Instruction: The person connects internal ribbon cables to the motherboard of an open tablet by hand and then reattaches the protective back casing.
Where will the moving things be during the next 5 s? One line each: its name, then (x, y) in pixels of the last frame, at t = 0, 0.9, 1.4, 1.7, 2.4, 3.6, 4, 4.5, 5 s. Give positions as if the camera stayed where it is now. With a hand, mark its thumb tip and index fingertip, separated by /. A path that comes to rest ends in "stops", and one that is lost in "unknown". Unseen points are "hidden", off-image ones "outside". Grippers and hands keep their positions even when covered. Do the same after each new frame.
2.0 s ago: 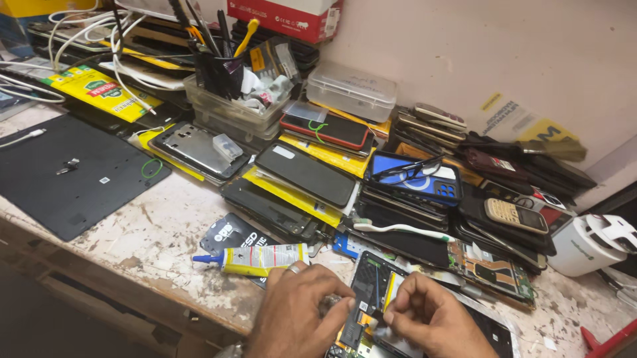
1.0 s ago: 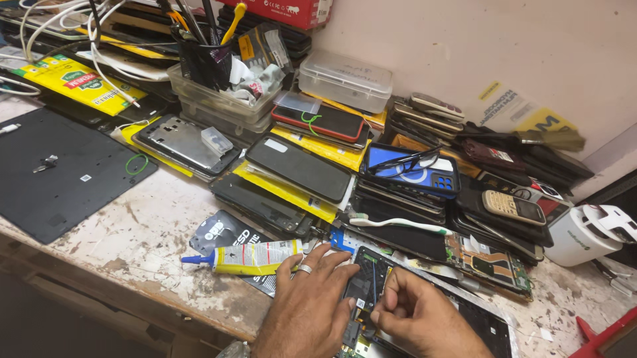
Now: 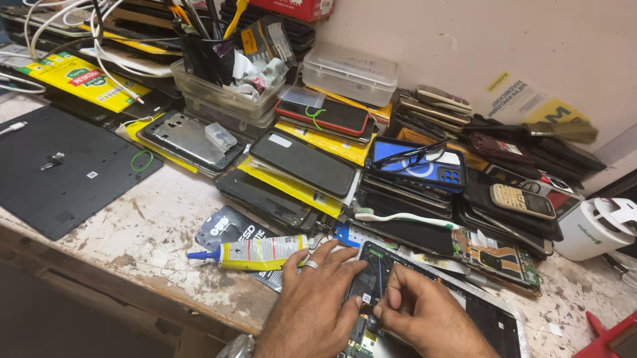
left hand: (354, 304)/(356, 266) (362, 309)/(357, 258) (361, 310)/(356, 257) (362, 310)/(354, 258) (362, 311)/(355, 261) (360, 307)/(358, 256) (355, 322)/(363, 299) (353, 322)/(361, 304) (354, 333)/(349, 297)
right hand: (376, 312)/(398, 308) (370, 313)/(395, 308) (376, 316)/(393, 311) (376, 317)/(392, 309) (380, 318)/(388, 302) (384, 337)/(376, 308) (378, 341)/(374, 320) (386, 345)/(381, 317) (372, 336)/(377, 305)

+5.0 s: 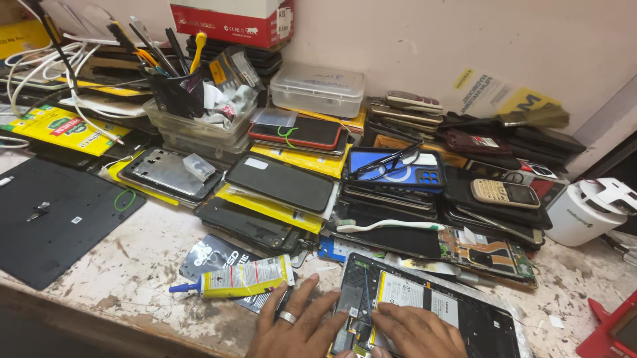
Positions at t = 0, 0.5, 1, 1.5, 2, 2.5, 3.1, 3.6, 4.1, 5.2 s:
left hand: (348, 350)/(340, 313) (340, 339)/(343, 321) (348, 334)/(352, 311) (352, 332)/(353, 321) (350, 329)/(350, 309) (349, 326)/(357, 312) (346, 334)/(353, 312) (349, 334)/(352, 318) (346, 335)/(347, 320) (339, 342)/(343, 323)
right hand: (374, 350)/(376, 316) (376, 356)/(377, 321) (393, 353)/(395, 323) outside/(389, 334) outside/(391, 339) outside/(393, 343) outside/(390, 343) outside/(395, 335) (368, 341)/(367, 326) (378, 329)/(390, 318)

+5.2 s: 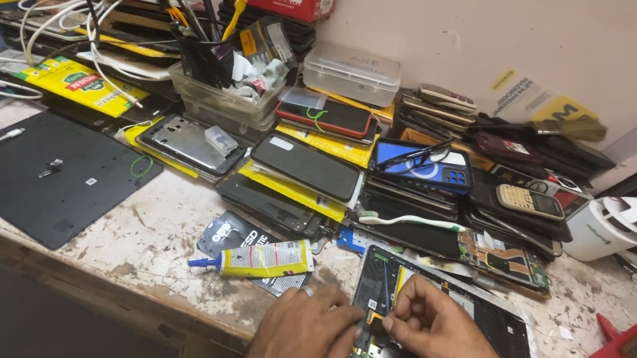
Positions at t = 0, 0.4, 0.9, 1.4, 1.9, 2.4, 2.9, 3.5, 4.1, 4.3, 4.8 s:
left hand: (354, 335)/(358, 316) (362, 322)/(358, 312) (361, 311)/(359, 294) (369, 315)/(367, 279) (368, 319)/(370, 274) (370, 319)/(371, 274) (369, 318)/(369, 276) (370, 319)/(369, 276) (376, 352)/(380, 318) (363, 347)/(375, 324) (357, 341)/(371, 317)
right hand: (389, 326)/(401, 316) (386, 326)/(402, 319) (382, 320)/(401, 313) (379, 319)/(408, 315) (383, 322)/(393, 312) (403, 338)/(398, 316) outside/(383, 326) outside/(388, 342) outside/(479, 341) outside outside

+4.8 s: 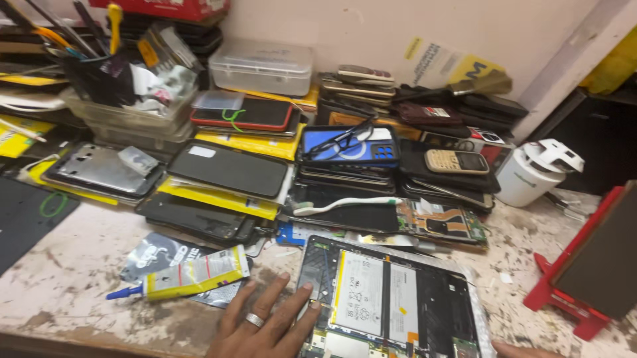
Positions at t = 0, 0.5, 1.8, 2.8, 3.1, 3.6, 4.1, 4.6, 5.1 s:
left hand: (299, 331)/(310, 304) (298, 335)/(307, 308) (303, 332)/(312, 304) (305, 330)/(313, 306) (308, 327)/(311, 307) (309, 331)/(312, 305) (304, 314)/(315, 299) (272, 309)/(284, 292) (293, 348)/(288, 308)
right hand: (496, 355)/(483, 333) (471, 351)/(463, 332) (507, 344)/(504, 334) outside/(388, 356) (393, 352)/(389, 353) (396, 350)/(397, 349) (498, 308)/(503, 302) (485, 299)/(494, 293) (503, 297)/(517, 291)

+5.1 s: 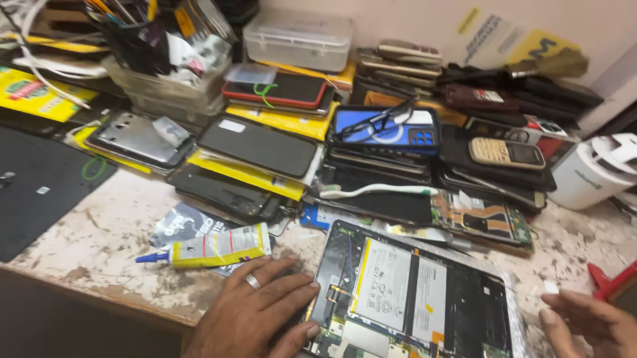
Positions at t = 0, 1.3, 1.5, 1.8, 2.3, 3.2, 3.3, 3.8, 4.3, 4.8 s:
small orange ribbon cable: (337, 291) hidden hidden hidden (510, 265) (497, 281) (496, 286) (495, 289) (492, 307) (490, 310)
left hand: (311, 330)/(310, 290) (438, 325)/(448, 291) (504, 315)/(513, 282) (527, 285)/(525, 272) (516, 263)/(513, 256) (489, 276)/(501, 269) (487, 282)/(499, 274) (481, 275)/(500, 281) (481, 276)/(494, 288) (481, 279)/(498, 292)
right hand: (550, 309)/(568, 305) (548, 318)/(555, 306) (540, 319)/(548, 306) (539, 310)/(550, 308) (526, 269)/(530, 248) (544, 278)/(535, 262) (546, 286)/(533, 270) (529, 314)/(515, 293) stops

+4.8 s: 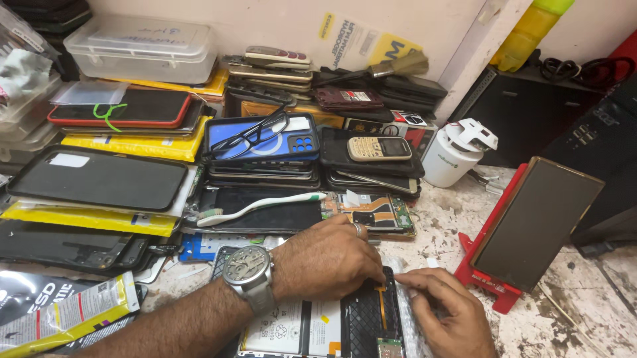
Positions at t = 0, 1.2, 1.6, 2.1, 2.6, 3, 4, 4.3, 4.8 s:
small orange ribbon cable: (382, 300) (381, 299) (382, 300) (383, 300) (383, 302) (383, 296) (378, 294) (374, 290) (377, 279)
left hand: (363, 278)/(380, 285) (356, 287)/(377, 283) (354, 289)/(379, 283) (353, 293)/(377, 285) (357, 288)/(383, 278) (356, 286)/(383, 276) (351, 283)/(375, 278) (349, 281)/(377, 279) (365, 287)/(363, 272)
right hand: (415, 295)/(400, 280) (415, 296)/(398, 281) (417, 296)/(399, 279) (416, 296)/(399, 281) (407, 305)/(397, 287) (393, 336)/(388, 318) (387, 327)/(384, 316) (403, 290)/(398, 286) (416, 280)/(411, 267)

